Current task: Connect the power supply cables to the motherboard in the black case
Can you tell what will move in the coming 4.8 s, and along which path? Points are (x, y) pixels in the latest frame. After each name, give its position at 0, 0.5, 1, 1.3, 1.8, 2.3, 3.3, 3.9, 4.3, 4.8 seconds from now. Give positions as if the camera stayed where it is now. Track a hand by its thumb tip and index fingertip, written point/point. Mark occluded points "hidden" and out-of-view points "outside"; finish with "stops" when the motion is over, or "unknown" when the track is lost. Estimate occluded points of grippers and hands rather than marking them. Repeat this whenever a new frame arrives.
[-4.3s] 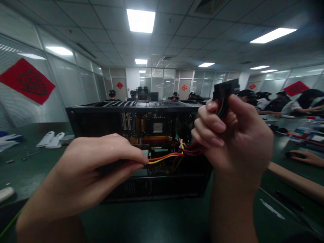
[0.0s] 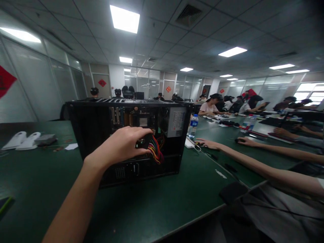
multicolored power cable bundle with black connector: (153, 146) (153, 144) (147, 148) (145, 147) (144, 150) (143, 151) (141, 151) (139, 149) stops
left hand: (147, 151)/(152, 133) (147, 146)/(151, 131) (140, 140)/(143, 137) (140, 142)/(143, 142) (138, 145)/(140, 144) (138, 144)/(140, 142) (137, 144)/(140, 143) (137, 143)/(138, 142) stops
right hand: (204, 145)/(198, 145) (180, 164)/(170, 155) (142, 142)/(140, 140) (147, 145)/(145, 144) (150, 147)/(149, 147) (149, 147)/(149, 148) (149, 149)/(148, 149) (147, 146)/(143, 147) (145, 142)/(144, 142) (145, 142)/(143, 140)

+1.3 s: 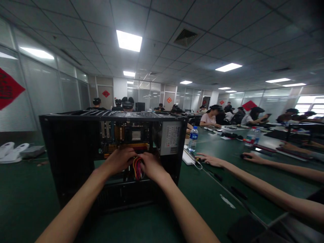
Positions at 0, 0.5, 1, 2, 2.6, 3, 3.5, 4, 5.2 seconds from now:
multicolored power cable bundle with black connector: (138, 165) (136, 169) (135, 170) (133, 169) (131, 166) (131, 164) (131, 166) (132, 166) (134, 164)
right hand: (140, 163)/(138, 161) (143, 165)/(143, 164) (143, 165)/(142, 165) (142, 167)/(141, 167) (140, 164)/(136, 164) (138, 158)/(137, 158) (138, 158)/(136, 156) (138, 156)/(137, 156) (142, 158)/(139, 159)

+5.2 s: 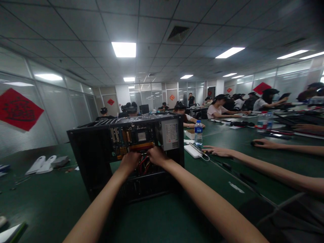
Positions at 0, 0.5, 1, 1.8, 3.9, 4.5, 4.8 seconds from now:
multicolored power cable bundle with black connector: (144, 162) (145, 162) (145, 162) (147, 164) (147, 166) (146, 156) (149, 155)
left hand: (140, 157)/(141, 160) (141, 158)/(141, 161) (141, 156)/(141, 160) (143, 160)/(144, 158) (142, 159)/(143, 157) (139, 146)/(141, 151) (135, 162)/(138, 164)
right hand: (150, 155)/(148, 157) (150, 155)/(148, 156) (149, 154)/(148, 155) (145, 155)/(142, 154) (138, 158)/(142, 164) (144, 138)/(145, 146) (145, 132)/(145, 142)

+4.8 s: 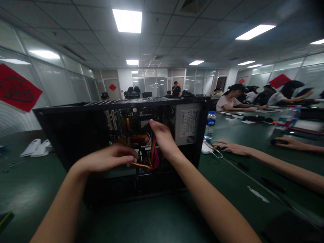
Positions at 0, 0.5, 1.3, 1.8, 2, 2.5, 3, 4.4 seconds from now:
multicolored power cable bundle with black connector: (153, 150) (152, 148) (145, 152) (142, 144) (139, 146) (144, 149) (142, 158) (142, 158)
left hand: (134, 158)/(138, 159) (134, 147)/(135, 137) (134, 143)/(141, 129) (131, 136)/(136, 126) (130, 135)/(134, 125) (133, 141)/(138, 136) (139, 150)/(143, 148) (137, 151)/(140, 150)
right hand: (149, 119)/(148, 132) (150, 119)/(142, 121) (144, 129)/(136, 127) (150, 130)/(138, 118) (145, 135)/(135, 125) (153, 144)/(151, 142) (149, 151)/(148, 148) (148, 155)/(146, 153)

